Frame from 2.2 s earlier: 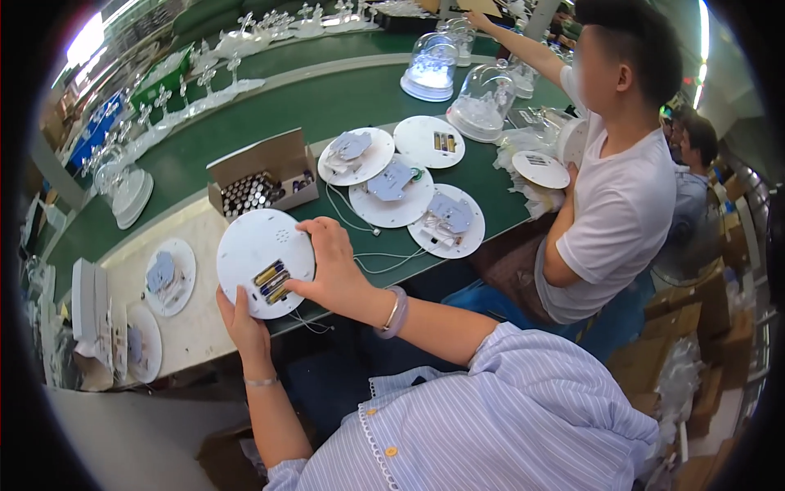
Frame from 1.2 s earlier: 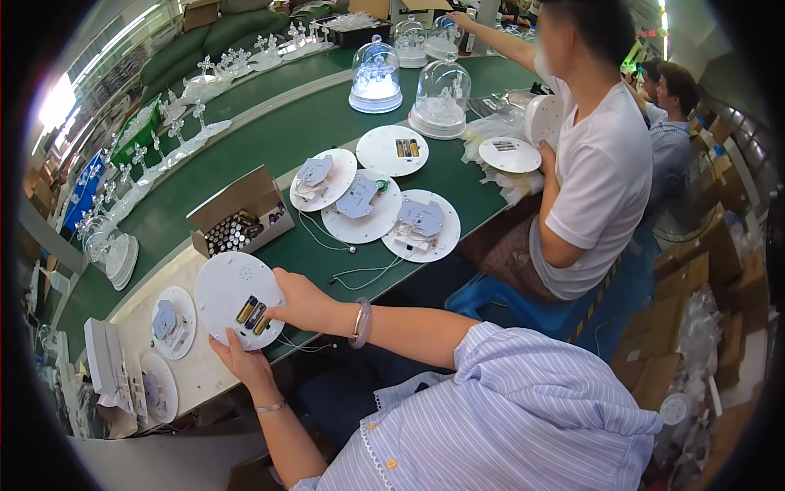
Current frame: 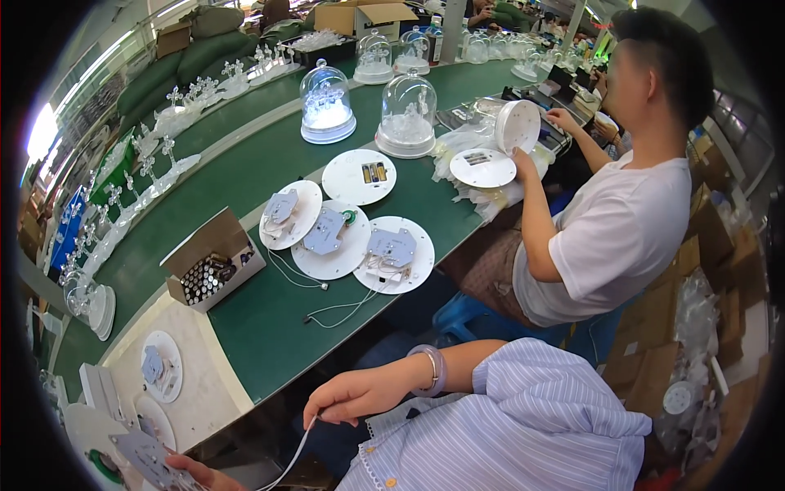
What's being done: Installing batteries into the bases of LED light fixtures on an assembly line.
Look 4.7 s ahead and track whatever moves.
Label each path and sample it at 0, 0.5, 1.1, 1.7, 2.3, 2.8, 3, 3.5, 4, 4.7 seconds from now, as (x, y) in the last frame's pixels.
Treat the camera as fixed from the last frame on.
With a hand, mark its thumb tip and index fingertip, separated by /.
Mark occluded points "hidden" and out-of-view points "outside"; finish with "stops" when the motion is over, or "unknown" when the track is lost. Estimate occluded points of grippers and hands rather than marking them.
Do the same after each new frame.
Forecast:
round white LED lamp base: (120, 454) (129, 484) outside outside outside (163, 474) (210, 452) (315, 290) (355, 161) (364, 147)
left hand: (169, 452)/(147, 445) (188, 490)/(171, 490) outside outside outside (191, 487)/(169, 484) (236, 484)/(213, 486) (319, 388)/(322, 382) (260, 349)/(240, 333) (268, 350)/(252, 335)
right hand: (325, 419)/(315, 428) (317, 417)/(309, 429) (330, 436)/(303, 432) (330, 440)/(319, 446) (330, 441)/(319, 446) (314, 397)/(299, 371) (318, 360)/(284, 372) (368, 250)/(337, 252) (394, 147)/(383, 153) (403, 137)/(391, 141)

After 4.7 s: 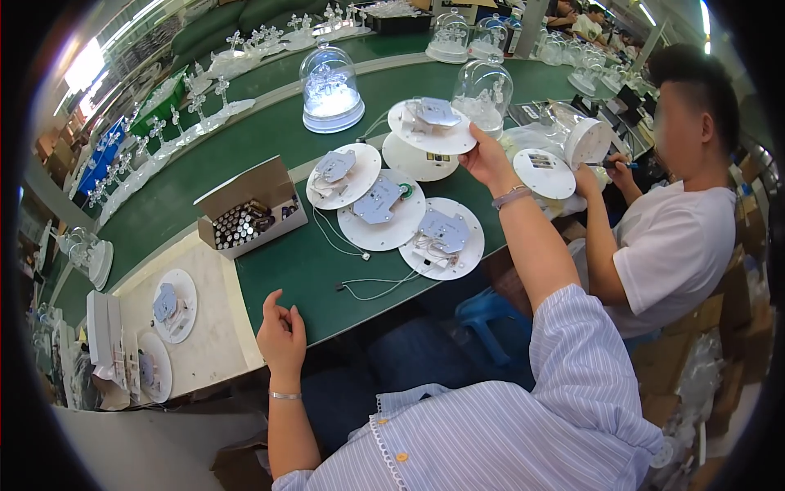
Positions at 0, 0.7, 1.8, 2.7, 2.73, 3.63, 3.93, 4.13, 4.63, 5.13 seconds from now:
round white LED lamp base: (432, 125) (420, 141) (413, 153) stops
round white LED lamp base: (173, 306) (173, 306) (173, 306) (179, 284) (180, 281) (250, 288) (275, 274) (275, 284) stops
purple and gold AA battery: hidden hidden hidden hidden hidden hidden hidden hidden (266, 205) (274, 178)
left hand: (292, 310)/(280, 292) (293, 310)/(282, 294) (236, 318)/(222, 309) (186, 284)/(162, 291) (182, 285)/(161, 292) (231, 300)/(243, 280) (252, 288)/(265, 276) (254, 296)/(262, 281) (259, 301)/(265, 284) (258, 303)/(263, 284)
right hand: (472, 124)/(459, 126) (446, 109)/(437, 119) (376, 219)/(368, 195) (327, 316)/(320, 314) (327, 316)/(320, 314) (281, 247)/(276, 240) (272, 213)/(256, 208) (266, 213)/(255, 211) (266, 203)/(266, 200) (274, 179)/(269, 185)

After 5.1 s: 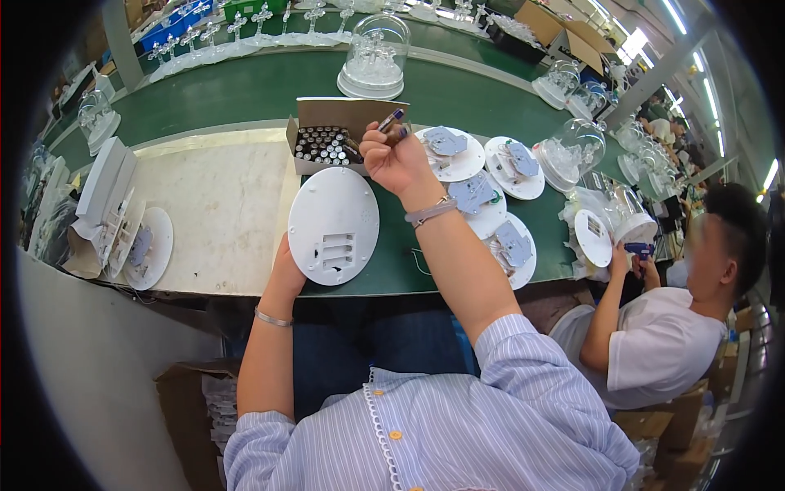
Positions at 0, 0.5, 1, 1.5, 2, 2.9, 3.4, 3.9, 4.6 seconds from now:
purple and gold AA battery: (389, 120) (386, 131) (383, 140) (379, 152) (348, 227) (346, 228) (351, 228) stops
purple and gold AA battery: (397, 133) (395, 140) (396, 150) (397, 162) (374, 256) (385, 227) (388, 230) hidden hidden
purple and gold AA battery: hidden hidden hidden (402, 173) (383, 262) (374, 248) (390, 248) (407, 249) (407, 253)
left hand: (309, 230)/(320, 214) (278, 214)/(310, 202) (294, 221)/(312, 207) (289, 218)/(312, 206) (283, 216)/(309, 203) (319, 219)/(321, 202) (331, 236)/(322, 208) (332, 234)/(321, 209) (344, 237)/(333, 217)
right hand: (386, 121)/(382, 124) (374, 114)/(380, 126) (355, 150)/(361, 147) (385, 137)/(374, 155) (353, 232)/(346, 224) (361, 231)/(367, 227) (360, 235)/(368, 217) (379, 218)/(385, 218) (372, 223)/(384, 232)

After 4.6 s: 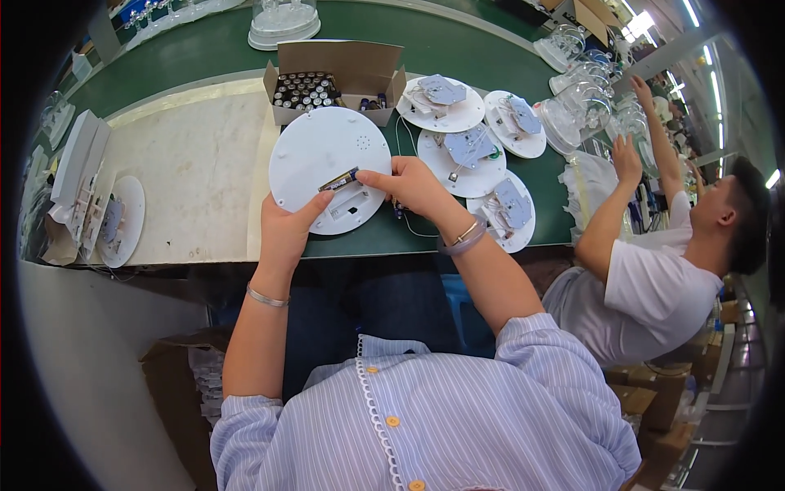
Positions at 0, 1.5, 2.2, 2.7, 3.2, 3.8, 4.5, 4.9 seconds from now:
round white LED lamp base: (330, 169) (344, 170) (344, 170) (329, 174) (338, 182) (325, 162) (332, 182) (346, 182)
purple and gold AA battery: (340, 180) (364, 175) (364, 175) (334, 181) (346, 198) (334, 184) (336, 190) (353, 193)
purple and gold AA battery: hidden (415, 186) (408, 169) (403, 176) (399, 183) (396, 170) (425, 166) (409, 179)
purple and gold AA battery: (399, 210) (433, 185) (437, 210) (408, 201) hidden hidden (448, 207) (435, 189)
left hand: (330, 192)/(318, 170) (403, 273)/(381, 187) (281, 269)/(261, 264) (314, 170)/(277, 147) (333, 186)/(298, 159) (315, 174)/(279, 154) (307, 175)/(293, 158) (327, 179)/(310, 163)
right hand: (361, 176)/(374, 187) (403, 172)/(393, 165) (409, 168)/(394, 163) (391, 175)/(391, 173) (365, 192)/(395, 176) (359, 177)/(395, 159) (436, 153)/(418, 155) (403, 183)/(407, 165)

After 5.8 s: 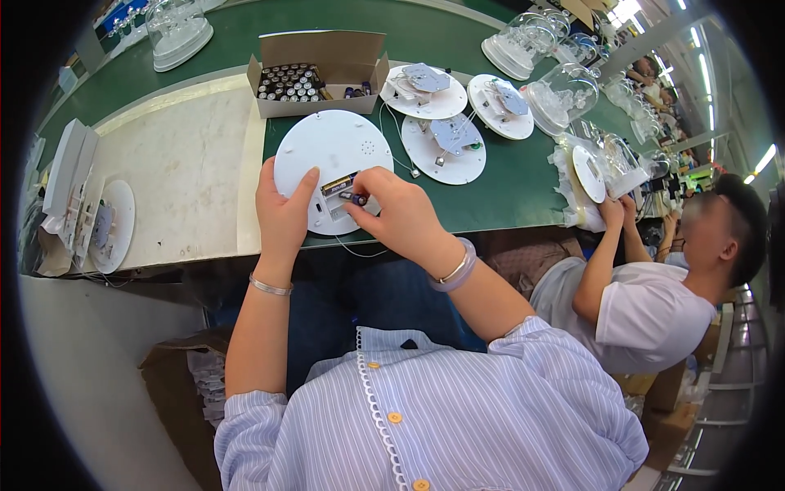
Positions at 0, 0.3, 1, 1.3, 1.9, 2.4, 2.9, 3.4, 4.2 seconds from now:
round white LED lamp base: (332, 171) (334, 170) (331, 168) (329, 170) (332, 170) (333, 172) (332, 172) (332, 172) (311, 159)
purple and gold AA battery: (339, 184) (344, 181) (338, 176) (337, 177) (336, 181) (335, 185) (338, 184) (339, 184) (317, 171)
purple and gold AA battery: (353, 198) (350, 195) (341, 189) (341, 188) (338, 193) (336, 196) (341, 194) (343, 195) (323, 183)
purple and gold AA battery: hidden hidden hidden hidden hidden (363, 186) (373, 206) (358, 206) (329, 196)
left hand: (315, 169)/(296, 157) (320, 173)/(299, 155) (333, 192)/(291, 157) (331, 191)/(283, 155) (322, 198)/(278, 157) (321, 193)/(280, 161) (325, 197)/(284, 161) (326, 196)/(286, 161) (273, 180)/(268, 160)
right hand: (355, 205)/(356, 191) (341, 214)/(340, 204) (351, 200)/(353, 178) (373, 186)/(386, 164) (369, 195)/(386, 167) (360, 192)/(350, 168) (369, 211)/(367, 192) (364, 213)/(366, 194) (349, 195)/(374, 154)

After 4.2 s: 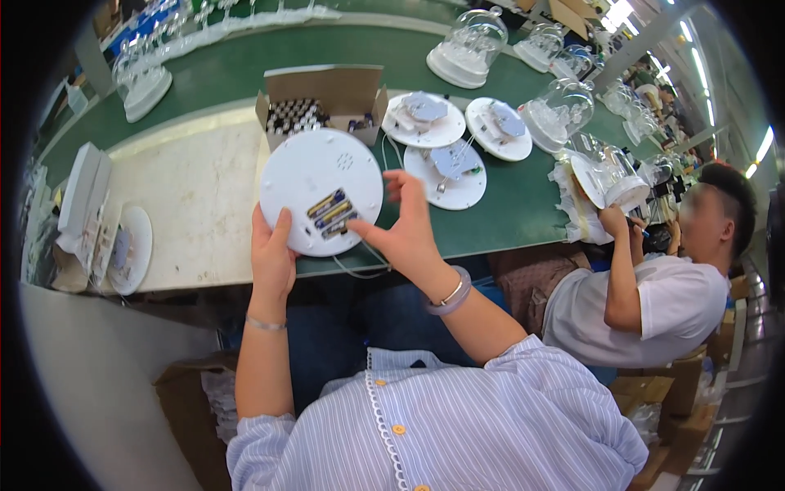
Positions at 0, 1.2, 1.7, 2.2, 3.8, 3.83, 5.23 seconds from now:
round white LED lamp base: (320, 191) (310, 191) (304, 196) (309, 190) (142, 285) (143, 287) hidden
purple and gold AA battery: (326, 203) (315, 204) (310, 206) (314, 202) hidden hidden hidden
purple and gold AA battery: (332, 214) (321, 214) (316, 217) (321, 213) hidden hidden hidden
purple and gold AA battery: (339, 226) (326, 225) (323, 228) (326, 224) hidden hidden hidden
left hand: (286, 212)/(280, 192) (274, 214)/(260, 192) (273, 214)/(263, 194) unknown
right hand: (357, 224)/(378, 185) (336, 229)/(340, 197) (333, 222)/(337, 193) (334, 218)/(345, 190) (385, 312)/(382, 321) (388, 315)/(385, 323) (411, 409)/(399, 404)

